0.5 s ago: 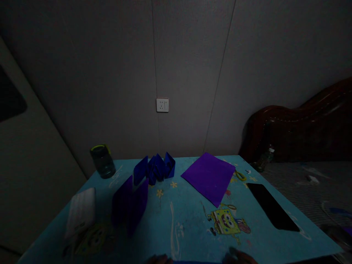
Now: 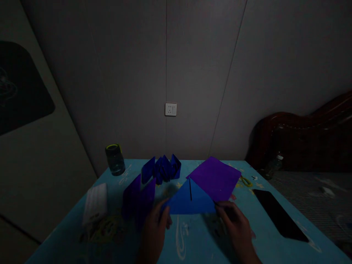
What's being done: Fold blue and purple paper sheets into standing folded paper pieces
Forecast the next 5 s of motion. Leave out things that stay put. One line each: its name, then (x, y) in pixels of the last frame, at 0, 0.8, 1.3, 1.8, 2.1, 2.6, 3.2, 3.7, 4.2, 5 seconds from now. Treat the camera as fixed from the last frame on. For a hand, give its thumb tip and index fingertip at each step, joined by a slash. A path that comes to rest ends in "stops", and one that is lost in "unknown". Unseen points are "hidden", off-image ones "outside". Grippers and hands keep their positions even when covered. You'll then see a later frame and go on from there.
blue paper sheet folded into a boat: (190, 199) (190, 188) (191, 190) (193, 218) (193, 231) (192, 231) (193, 235) (198, 248) (202, 253) (189, 244)
left hand: (167, 207)/(170, 200) (180, 208)/(184, 190) (187, 214)/(191, 203) (182, 228)/(187, 218) (182, 247)/(187, 236) (187, 253)/(187, 236) (175, 229)/(186, 221) unknown
right hand: (218, 209)/(218, 210) (201, 204)/(198, 200) (199, 205)/(195, 202) (202, 231)/(210, 206) (201, 255)/(194, 241) (205, 240)/(199, 236) (200, 218)/(195, 217) (214, 261)/(202, 247) (216, 243)/(212, 228) (203, 256)/(190, 235)

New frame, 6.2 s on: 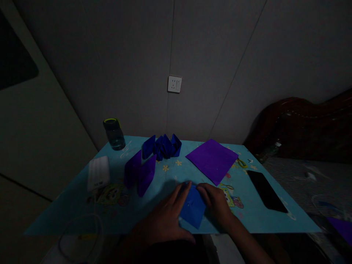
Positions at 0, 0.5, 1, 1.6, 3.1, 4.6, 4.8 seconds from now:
blue paper sheet folded into a boat: (193, 206) (191, 194) (191, 186) (184, 189) (189, 185) (190, 181) (193, 176)
left hand: (190, 239)/(187, 183) (179, 187)/(178, 174) (187, 195)/(185, 178) (176, 187)/(179, 176) (179, 185)/(174, 183) (193, 182)/(194, 194) (194, 182)/(192, 196)
right hand: (198, 188)/(194, 191) (211, 186)/(194, 188) (192, 193)/(190, 180) (199, 194)/(192, 188) (215, 176)/(207, 176) (195, 177)/(194, 176) (196, 176)/(196, 182)

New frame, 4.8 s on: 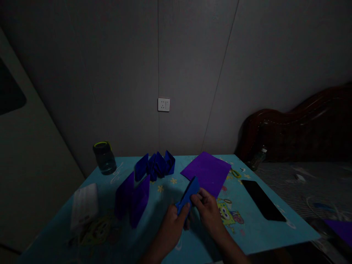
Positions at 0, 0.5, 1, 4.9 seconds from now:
blue paper sheet folded into a boat: (188, 195) (191, 206) (184, 198) (168, 194)
left hand: (190, 202)/(189, 218) (193, 211)/(192, 203) (188, 201)/(185, 196) (175, 216)/(178, 203)
right hand: (191, 195)/(191, 201) (193, 197)/(186, 196) (186, 195)/(185, 196) (213, 199)/(210, 192)

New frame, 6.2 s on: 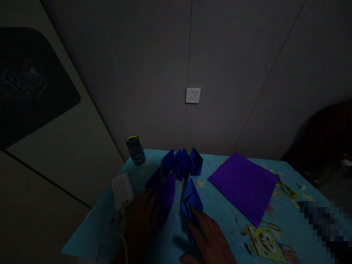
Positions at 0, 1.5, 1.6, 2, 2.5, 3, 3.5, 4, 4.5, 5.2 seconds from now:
purple paper sheet: (245, 185) (245, 198) (247, 202) (255, 205) (267, 220) (258, 221) (263, 250) (239, 242) (242, 239) (251, 234)
right hand: (184, 259)/(184, 222) (262, 249)/(248, 233) (272, 256)/(255, 244) outside/(273, 253) (314, 248)/(290, 236) (293, 253)/(280, 236) (267, 241)/(256, 225) (258, 230)/(254, 219) (255, 222)/(254, 209) (276, 231)/(273, 221)

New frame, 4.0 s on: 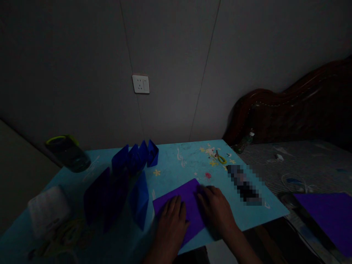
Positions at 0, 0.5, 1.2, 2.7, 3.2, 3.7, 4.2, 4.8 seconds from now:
purple paper sheet: (183, 210) (185, 207) (187, 201) (181, 207) (186, 211) (187, 212) (191, 212) (188, 212)
left hand: (186, 219)/(185, 203) (186, 222)/(191, 214) (186, 221)/(190, 207) (168, 207)/(173, 193) (177, 223)/(188, 216) (173, 217)/(187, 204) (173, 216)/(179, 194) (168, 217)/(181, 213)
right hand: (198, 196)/(197, 188) (195, 190)/(197, 181) (205, 192)/(206, 185) (202, 227)/(192, 213) (202, 224)/(192, 215) (195, 205)/(191, 197) (207, 206)/(205, 194) (207, 204)/(203, 203)

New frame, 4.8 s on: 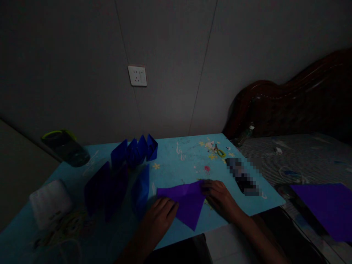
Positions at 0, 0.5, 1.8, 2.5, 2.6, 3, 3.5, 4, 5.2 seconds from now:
purple paper sheet: (187, 203) (186, 204) (185, 205) (187, 209) (187, 210) (188, 225) (191, 228) (177, 154) (175, 155)
left hand: (168, 208)/(180, 204) (157, 214)/(176, 206) (157, 202)/(165, 189) (159, 205)/(169, 197) (159, 206)/(169, 202) (165, 236)/(171, 217) (159, 224)/(165, 220) (162, 163)/(162, 160) (176, 176)/(179, 164)
right hand: (206, 196)/(202, 195) (206, 197)/(200, 197) (204, 195)/(195, 180) (204, 194)/(204, 195) (204, 194)/(203, 196) (212, 220)/(203, 211) (215, 218)/(210, 213) (195, 155)/(195, 155) (181, 167)/(177, 166)

